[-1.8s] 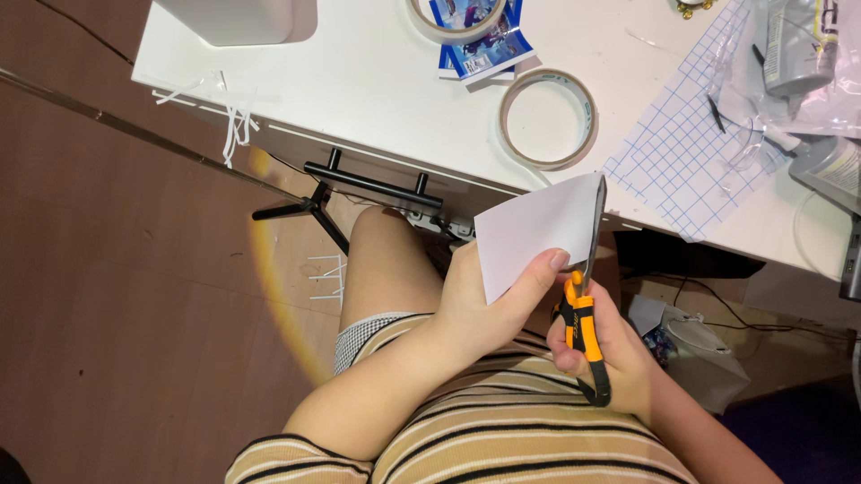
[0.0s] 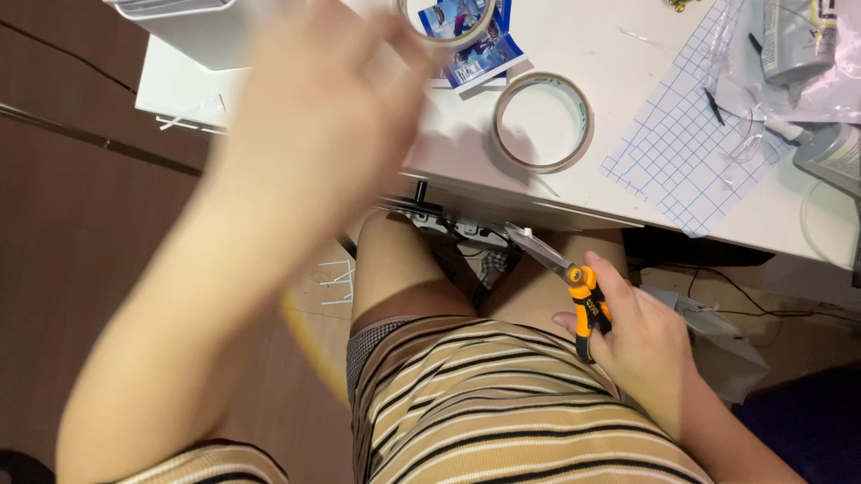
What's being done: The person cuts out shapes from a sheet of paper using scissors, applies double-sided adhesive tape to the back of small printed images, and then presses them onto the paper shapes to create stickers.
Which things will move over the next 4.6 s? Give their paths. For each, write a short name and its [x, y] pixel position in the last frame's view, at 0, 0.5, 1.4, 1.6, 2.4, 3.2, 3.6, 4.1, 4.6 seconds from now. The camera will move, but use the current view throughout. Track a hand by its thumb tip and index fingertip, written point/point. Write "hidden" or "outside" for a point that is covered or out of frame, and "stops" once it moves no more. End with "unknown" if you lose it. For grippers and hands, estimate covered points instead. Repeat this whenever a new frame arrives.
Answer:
orange and black scissors: [579, 282] [547, 288] [637, 230] [700, 165] [696, 144] stops
roll of double-sided tape: [542, 122] [542, 122] [542, 122] [542, 122] [577, 121] [725, 169] [706, 132] [710, 147] [691, 135]
blue printed card with purple figure: [474, 46] [474, 46] [474, 46] [474, 46] [474, 46] [474, 46] [473, 34] [485, 15] [511, 122]
left hand: [470, 113]/[463, 78] [482, 258]/[477, 266] [236, 155]/[236, 147] [296, 150]/[268, 140] [539, 185]/[546, 172] [544, 220]/[555, 196] [450, 82]/[458, 61] [454, 46]/[454, 44] [504, 191]/[512, 170]
right hand: [564, 321]/[590, 259] [577, 322]/[563, 264] [640, 288]/[659, 208] [692, 238]/[721, 177] [611, 222]/[618, 216] [610, 194]/[612, 184] [590, 152]/[620, 129] [590, 158]/[625, 137] [568, 170]/[602, 137]

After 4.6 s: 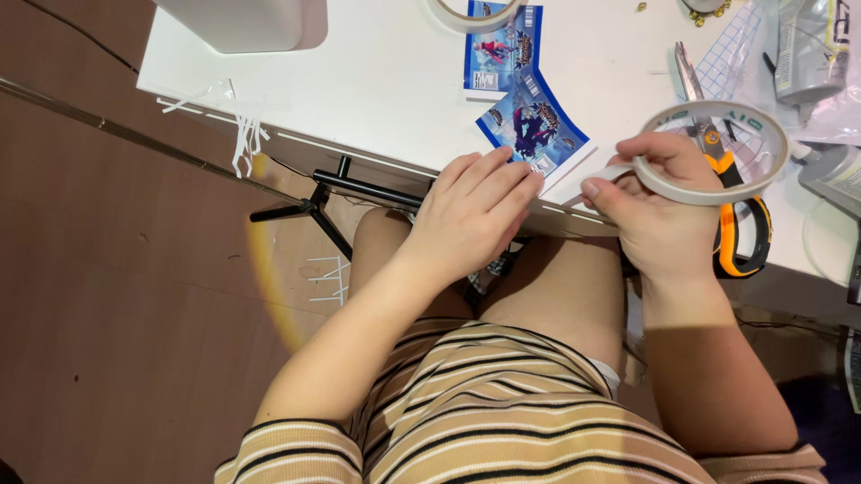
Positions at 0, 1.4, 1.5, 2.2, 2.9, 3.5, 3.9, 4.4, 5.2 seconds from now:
orange and black scissors: [716, 155] [716, 155] [716, 155] [716, 155] [716, 155] [714, 161] [713, 171] [583, 302] [561, 280]
roll of double-sided tape: [712, 152] [653, 125] [655, 124] [664, 73] [654, 57] [594, 133] stops
blue printed card with purple figure: [535, 129] [526, 128] [527, 127] [528, 123] [526, 137] [497, 247] [505, 251] [496, 241] [507, 248]
left hand: [524, 198]/[534, 178] [519, 197]/[540, 192] [520, 196]/[539, 192] [519, 193]/[536, 192] [524, 193]/[535, 200] [474, 230]/[466, 219] [483, 227]/[468, 211] [475, 219]/[460, 201] [492, 230]/[479, 211]
right hand: [588, 180]/[625, 149] [563, 174]/[579, 148] [567, 173]/[581, 145] [594, 144]/[606, 124] [588, 147]/[600, 127] [694, 200]/[717, 176] [717, 231]/[736, 208] [595, 365]/[587, 284] [555, 319]/[552, 265]

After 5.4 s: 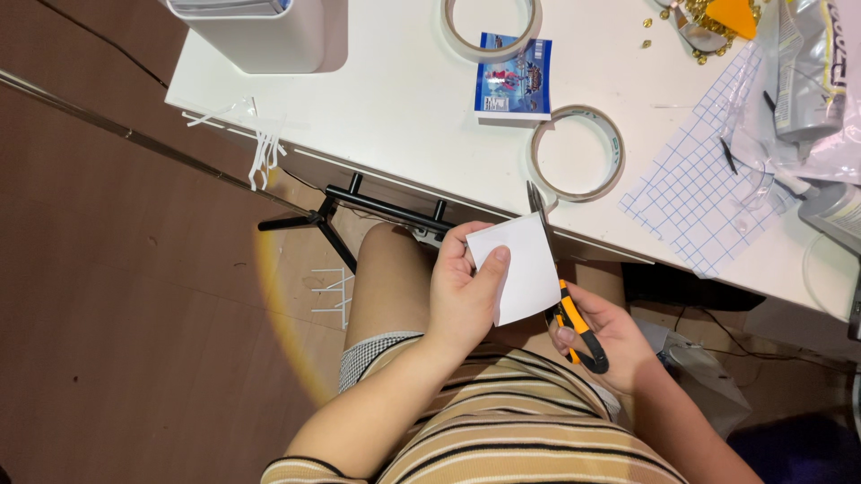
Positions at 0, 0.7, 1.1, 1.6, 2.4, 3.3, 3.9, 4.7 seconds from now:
orange and black scissors: [565, 298] [618, 334] [712, 365] [639, 178] stops
blue printed card with purple figure: [515, 268] [533, 237] [548, 238] [567, 285] [573, 309] [569, 322] [558, 310] [544, 351]
left hand: [501, 249]/[488, 230] [526, 221]/[516, 193] [541, 217]/[537, 192] [562, 271]/[535, 211] [580, 307]/[575, 219] [568, 318]/[576, 251] [553, 299]/[552, 254] [546, 317]/[556, 275]
right hand: [559, 337]/[557, 286] [671, 389]/[600, 324] [717, 409]/[692, 328] [672, 239]/[669, 192] [607, 297]/[605, 292] [749, 228]/[743, 231] [785, 213]/[772, 215] [584, 345]/[587, 255]

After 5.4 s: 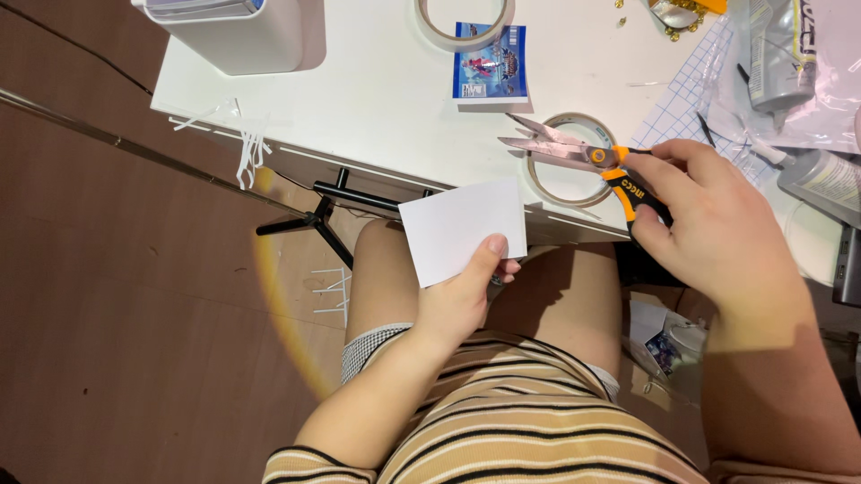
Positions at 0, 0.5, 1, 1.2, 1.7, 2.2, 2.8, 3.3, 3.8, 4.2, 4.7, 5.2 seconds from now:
orange and black scissors: [613, 161] [657, 190] [561, 302] [557, 302] [557, 305] [557, 303] [562, 303] [562, 307] [566, 311] [573, 311] [579, 310] [587, 311]
blue printed card with purple figure: [464, 231] [460, 223] [480, 221] [483, 225] [492, 232] [494, 235] [493, 238] [494, 242] [502, 246] [516, 245] [521, 243] [528, 256]
left hand: [499, 239]/[502, 232] [504, 234]/[513, 225] [521, 233]/[524, 230] [523, 238]/[528, 236] [527, 245]/[534, 243] [529, 247]/[533, 240] [529, 251]/[532, 238] [533, 255]/[535, 245] [541, 260]/[543, 250] [551, 258]/[553, 244] [555, 259]/[557, 238] [574, 268]/[574, 274]
right hand: [652, 211]/[637, 154] [644, 273]/[689, 158] [566, 384]/[532, 283] [568, 387]/[530, 295] [570, 391]/[526, 290] [568, 390]/[525, 284] [543, 354]/[533, 284] [545, 347]/[539, 282] [547, 346]/[546, 281] [546, 354]/[545, 293] [553, 343]/[557, 293] [560, 334]/[562, 291]

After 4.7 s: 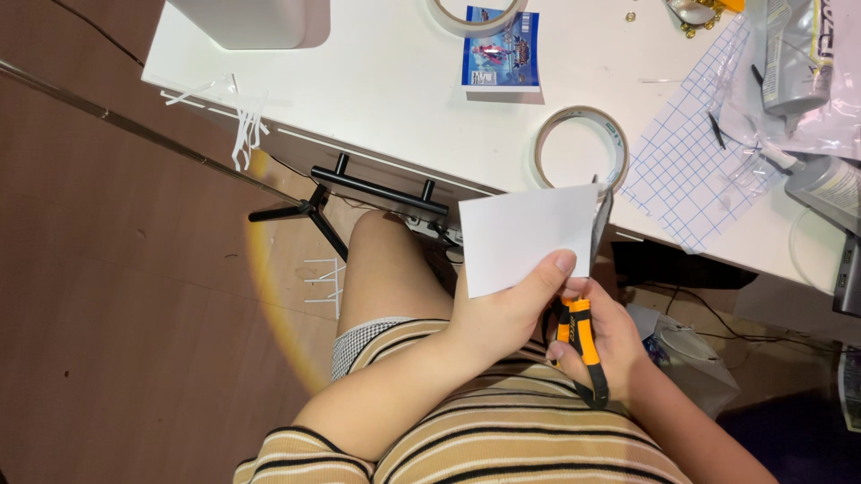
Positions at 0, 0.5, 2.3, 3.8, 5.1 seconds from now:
orange and black scissors: [579, 309] [586, 310] [616, 286] [559, 309] [714, 171]
blue printed card with purple figure: [527, 238] [535, 251] outside stops
left hand: [561, 255]/[563, 234] [581, 266]/[579, 272] [511, 85]/[502, 65] [700, 182]/[707, 183] [500, 97]/[507, 86]
right hand: [551, 341]/[557, 291] [558, 333]/[562, 289] [605, 313]/[630, 256] [583, 336]/[571, 288] [591, 217]/[618, 180]

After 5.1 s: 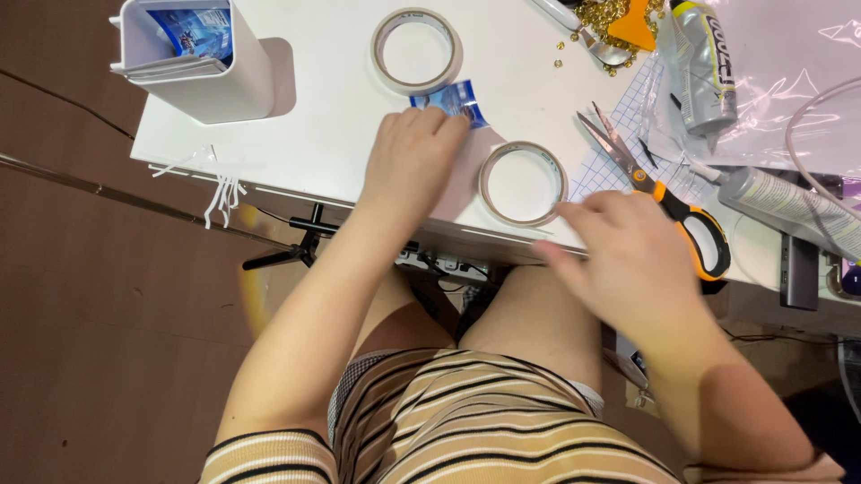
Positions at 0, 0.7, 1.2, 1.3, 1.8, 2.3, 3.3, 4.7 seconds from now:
roll of double-sided tape: [522, 183] [561, 173] [588, 152] [598, 141] [567, 142] [552, 142] [544, 144] [568, 116]
blue printed card with pink figure: [451, 105] [455, 160] [464, 167] [467, 167] [464, 159] [466, 168] stops
left hand: [453, 144]/[457, 134] [509, 216]/[501, 184] [495, 218]/[494, 218] [490, 220]/[491, 209] [476, 212]/[485, 194] [466, 230]/[475, 224] [471, 225]/[489, 221] [473, 223]/[489, 223]
right hand: [545, 243]/[565, 208] [572, 204]/[568, 193] [541, 189]/[545, 170] [543, 178]/[548, 167] [519, 204]/[527, 182] [516, 206]/[521, 185] [513, 204]/[512, 192] [532, 161]/[536, 149]

